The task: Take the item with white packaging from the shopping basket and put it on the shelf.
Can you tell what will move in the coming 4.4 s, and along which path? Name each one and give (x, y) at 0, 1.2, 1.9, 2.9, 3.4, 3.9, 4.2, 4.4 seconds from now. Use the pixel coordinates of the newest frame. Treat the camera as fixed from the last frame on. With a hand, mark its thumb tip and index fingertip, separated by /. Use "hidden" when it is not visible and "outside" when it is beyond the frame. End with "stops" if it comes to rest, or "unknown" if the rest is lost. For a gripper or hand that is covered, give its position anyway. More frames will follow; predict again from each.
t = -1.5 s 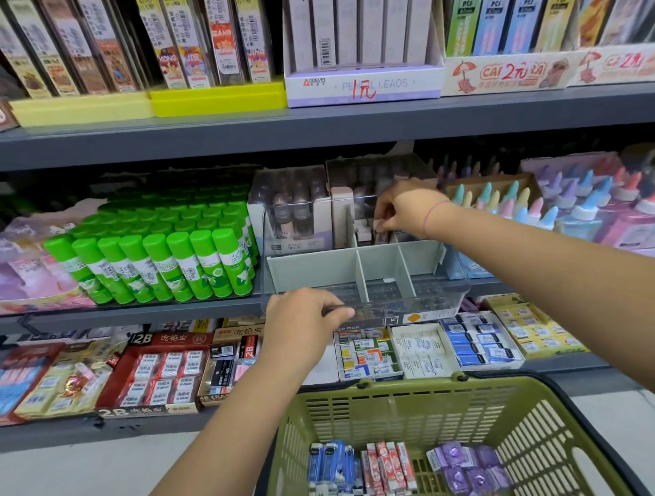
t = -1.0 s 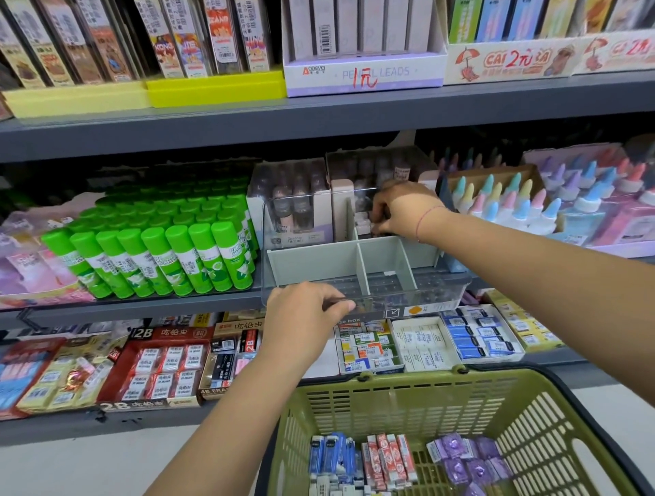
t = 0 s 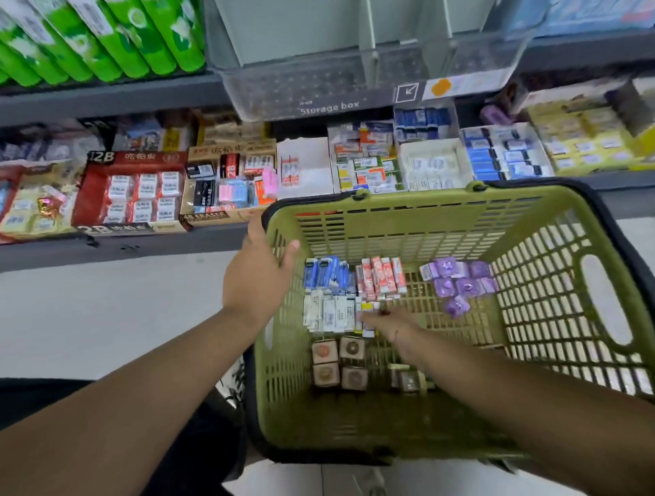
white eraser with yellow-ended sleeve: (368, 318) (388, 87) outside hidden hidden hidden hidden hidden
white eraser with yellow-ended sleeve: hidden hidden (348, 73) (312, 27) outside outside outside outside
white eraser with yellow-ended sleeve: hidden hidden (309, 46) (272, 41) (273, 21) (276, 21) (284, 11) (295, 11)
left hand: (291, 238)/(253, 206) (360, 48)/(404, 100) (358, 49)/(376, 35) (316, 21)/(325, 19) outside outside outside outside
right hand: (354, 311)/(378, 313) (352, 115)/(336, 126) (399, 21)/(371, 0) outside outside outside outside outside

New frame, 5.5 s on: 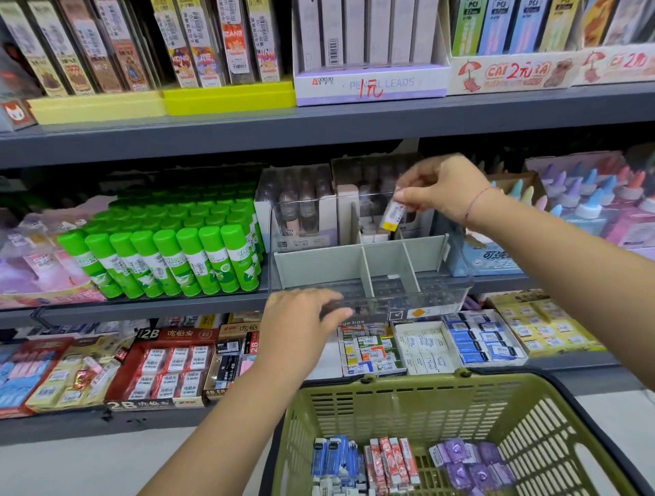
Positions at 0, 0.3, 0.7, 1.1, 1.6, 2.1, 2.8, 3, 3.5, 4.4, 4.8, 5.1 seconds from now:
white eraser with yellow-ended sleeve: (393, 214) (375, 230) hidden hidden hidden hidden hidden hidden hidden hidden hidden hidden
white eraser with yellow-ended sleeve: hidden hidden hidden outside outside outside outside (392, 462) (399, 336) (384, 235) hidden hidden
white eraser with yellow-ended sleeve: hidden hidden hidden hidden hidden hidden hidden hidden (374, 328) (335, 286) (340, 282) (352, 277)
white eraser with yellow-ended sleeve: hidden hidden hidden hidden hidden hidden hidden hidden (362, 322) (314, 290) (319, 288) (328, 285)
left hand: (354, 304)/(344, 291) (348, 299)/(346, 295) (346, 299)/(347, 297) (336, 310)/(333, 297) (313, 432)/(289, 386) (311, 428)/(289, 384) (319, 425)/(296, 382) (378, 391)/(360, 372) (381, 321)/(393, 316) (336, 275)/(342, 283) (340, 281)/(347, 278) (345, 276)/(353, 274)
right hand: (396, 198)/(398, 195) (371, 229)/(373, 226) (367, 239)/(375, 234) (374, 213)/(384, 227) outside outside outside/(388, 493) (383, 452)/(375, 434) (393, 332)/(383, 309) (378, 235)/(382, 231) (373, 220)/(375, 225) (347, 265)/(347, 265)

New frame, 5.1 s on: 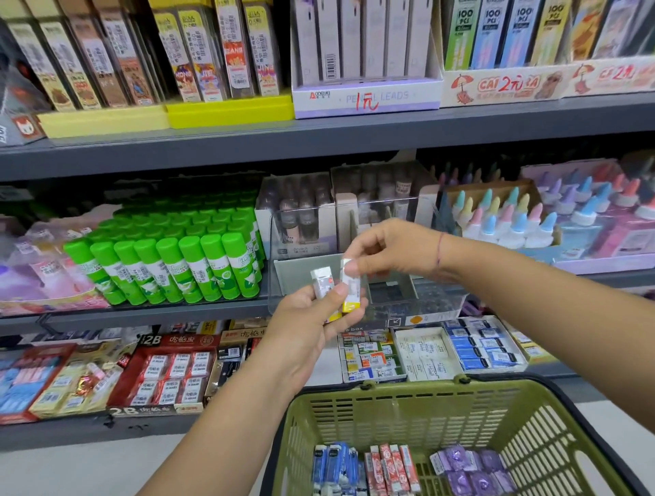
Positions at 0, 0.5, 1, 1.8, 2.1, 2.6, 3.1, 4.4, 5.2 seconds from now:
white eraser with yellow-ended sleeve: (350, 284) (388, 230) (385, 211) (391, 231) (392, 234) (391, 233) (393, 230) (393, 233) (388, 235)
left hand: (343, 283)/(351, 281) (324, 278)/(334, 280) (328, 284)/(337, 287) (324, 286)/(331, 289) stops
right hand: (344, 272)/(344, 272) (388, 222)/(389, 215) (387, 203)/(390, 196) (384, 212)/(390, 212) (380, 216)/(385, 212) (379, 212)/(384, 211) (380, 219)/(391, 214) (382, 221)/(392, 215) (370, 225)/(380, 219)

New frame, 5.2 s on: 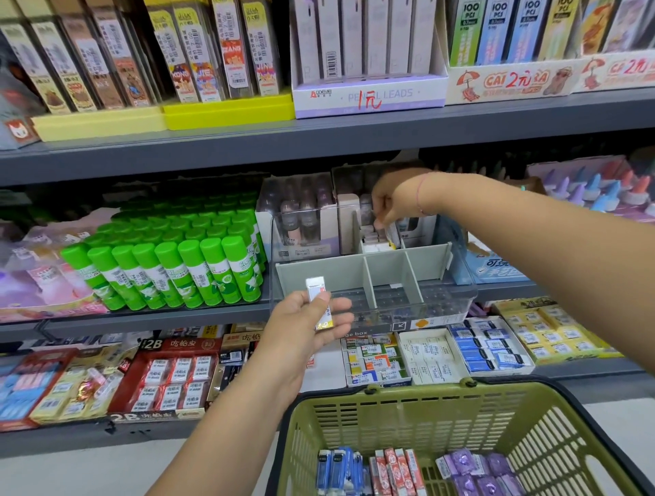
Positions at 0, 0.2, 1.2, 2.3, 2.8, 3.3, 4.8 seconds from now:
white eraser with yellow-ended sleeve: (319, 303) (319, 303) (318, 303) (369, 218) (370, 219) (395, 239) (376, 226)
left hand: (326, 290)/(334, 295) (327, 290)/(335, 293) (326, 290)/(334, 293) (341, 303)/(338, 309) stops
right hand: (373, 226)/(383, 220) (375, 231)/(381, 221) (387, 247)/(394, 239) (375, 210)/(371, 213) (379, 202)/(382, 213) (368, 228)/(363, 223) (375, 210)/(371, 206)

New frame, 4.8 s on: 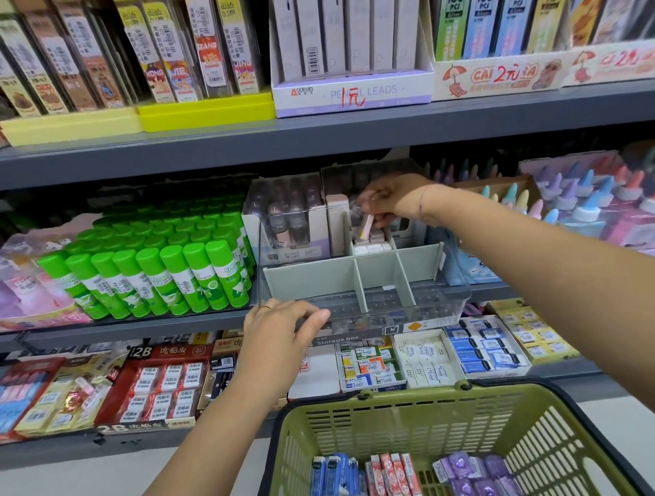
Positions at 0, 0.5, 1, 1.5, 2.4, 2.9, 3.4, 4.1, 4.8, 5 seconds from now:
white eraser with yellow-ended sleeve: (366, 227) (362, 223) (362, 231) (355, 237) hidden hidden hidden hidden hidden hidden
left hand: (325, 307)/(327, 314) (327, 306)/(328, 313) (325, 306)/(327, 312) (326, 306)/(326, 313) (326, 305)/(326, 314) (325, 305)/(325, 312) (325, 305)/(325, 314) (325, 305)/(325, 314) (294, 445)/(269, 427) (292, 441)/(271, 435)
right hand: (365, 211)/(361, 207) (376, 206)/(370, 208) (371, 224)/(369, 219) (362, 228)/(354, 224) (372, 224)/(351, 232) (367, 227)/(351, 232) (367, 221)/(357, 230) (369, 225)/(351, 227) outside outside

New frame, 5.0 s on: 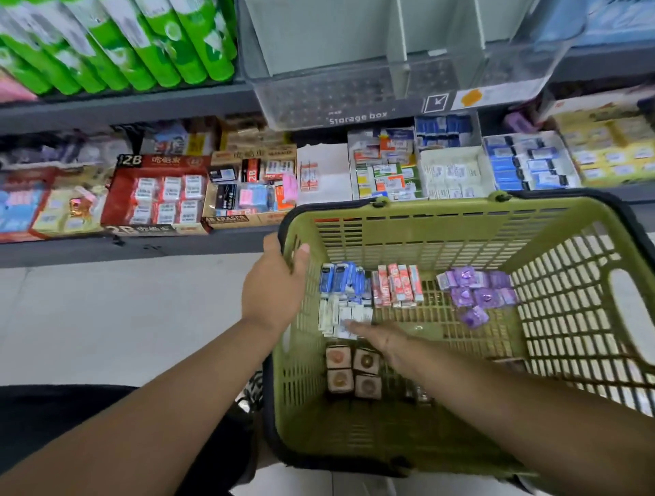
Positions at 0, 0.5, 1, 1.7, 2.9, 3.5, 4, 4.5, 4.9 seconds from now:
eraser in white packaging: hidden hidden (368, 310) (402, 223) outside (408, 19) (408, 24) (412, 5) outside
eraser in white packaging: hidden hidden hidden hidden (377, 61) (399, 70) (398, 73) (405, 63) outside
pair of erasers in white packaging: hidden hidden (347, 323) (388, 227) (342, 57) (354, 65) (351, 70) (358, 68) (348, 68)
left hand: (300, 242)/(279, 239) (301, 242)/(285, 249) (301, 242)/(282, 250) (407, 193)/(362, 180) (394, 27)/(400, 48) (422, 43)/(401, 77) (417, 61)/(381, 82) (413, 69)/(402, 76) (399, 58)/(393, 80)
right hand: (340, 319)/(367, 324) (332, 315)/(375, 314) (341, 319)/(373, 311) (352, 263)/(367, 263) outside (397, 2)/outside outside outside/(393, 21) outside

